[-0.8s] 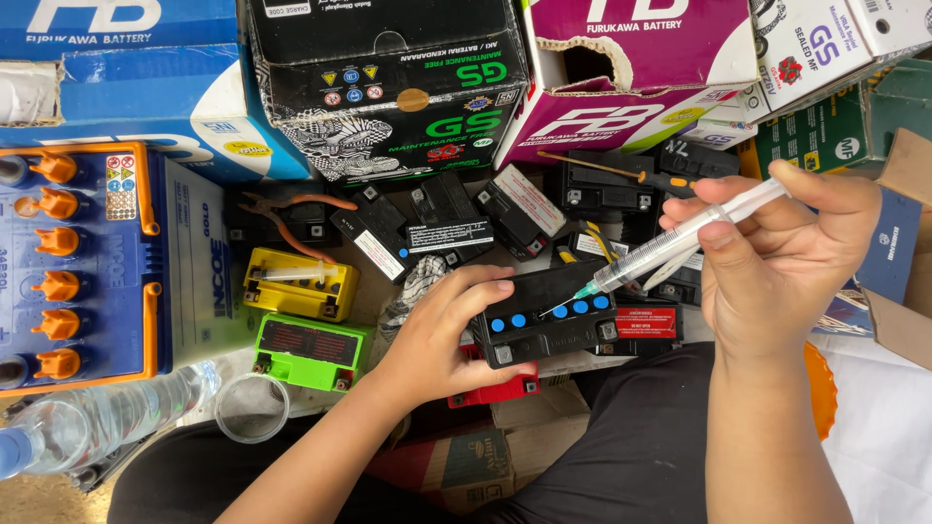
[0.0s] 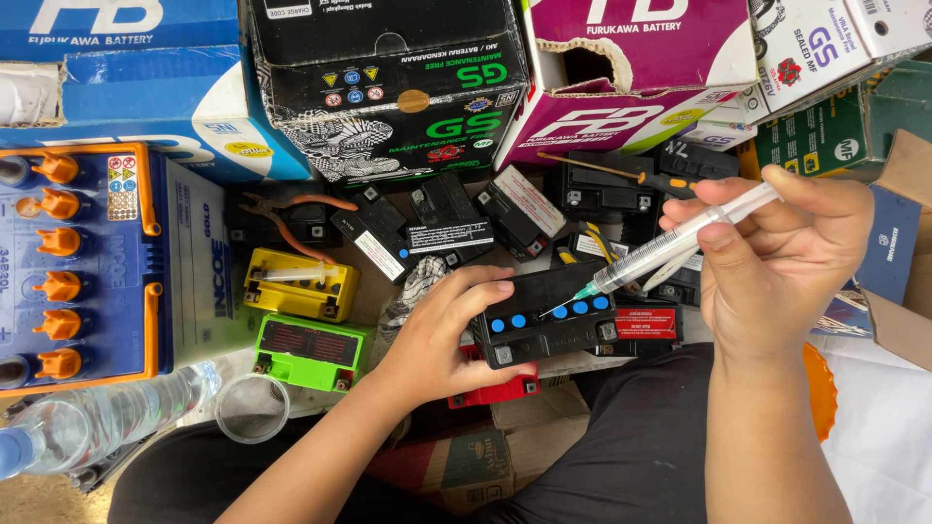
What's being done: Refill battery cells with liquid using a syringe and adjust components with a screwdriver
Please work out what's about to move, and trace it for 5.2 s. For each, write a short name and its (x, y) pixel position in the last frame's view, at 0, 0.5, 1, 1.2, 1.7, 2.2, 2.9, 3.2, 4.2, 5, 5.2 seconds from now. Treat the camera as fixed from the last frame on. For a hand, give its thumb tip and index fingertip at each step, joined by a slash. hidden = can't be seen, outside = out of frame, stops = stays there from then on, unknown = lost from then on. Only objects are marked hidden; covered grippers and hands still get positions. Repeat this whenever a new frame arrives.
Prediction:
clear syringe with green needle hub: (676, 240) (675, 242) (674, 241) (674, 242) (672, 243) (669, 243) (666, 243) (666, 243) (707, 223) (757, 226) (751, 264)
black battery with blue cell caps: (545, 314) (545, 314) (545, 314) (545, 314) (545, 314) (542, 315) (540, 314) (539, 314) (535, 314) (533, 328) (531, 329)
left hand: (528, 371)/(509, 284) (529, 370)/(510, 284) (530, 370)/(511, 284) (530, 370)/(511, 284) (529, 371)/(510, 284) (528, 371)/(507, 284) (526, 369)/(505, 284) (526, 369)/(505, 285) (522, 370)/(500, 286) (521, 371)/(488, 290) (523, 371)/(482, 287)
right hand: (707, 229)/(790, 181) (708, 231)/(787, 182) (708, 231)/(781, 186) (706, 231)/(777, 186) (706, 233)/(773, 187) (704, 232)/(767, 188) (701, 234)/(764, 192) (701, 235)/(764, 190) (779, 192)/(831, 143) (835, 195)/(823, 165) (853, 236)/(836, 195)

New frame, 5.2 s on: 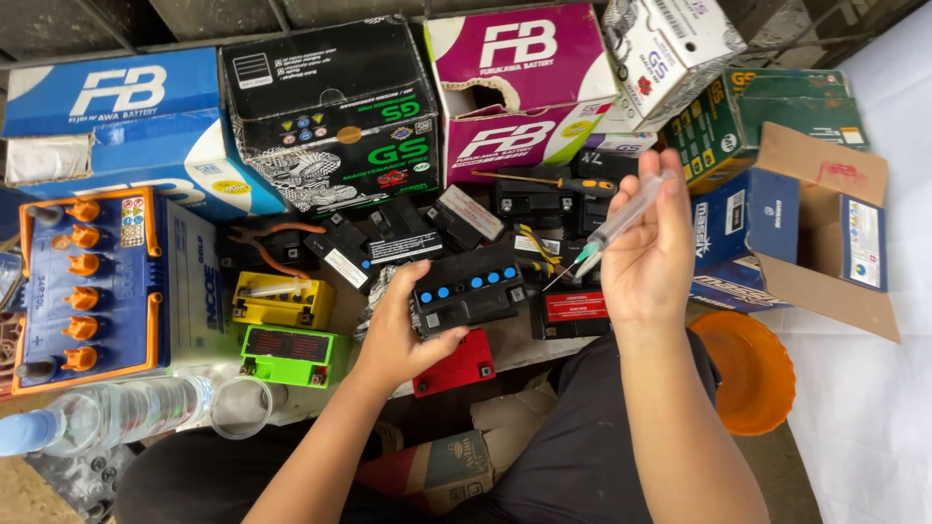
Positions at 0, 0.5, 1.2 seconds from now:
clear syringe with green needle hub: (623, 218) (706, 261) (726, 287)
black battery with blue cell caps: (466, 290) (479, 285) (496, 276)
left hand: (465, 328)/(425, 261) (475, 323)/(429, 253) (477, 345)/(437, 284)
right hand: (679, 185)/(672, 160) (740, 257)/(726, 239) (740, 325)/(737, 289)

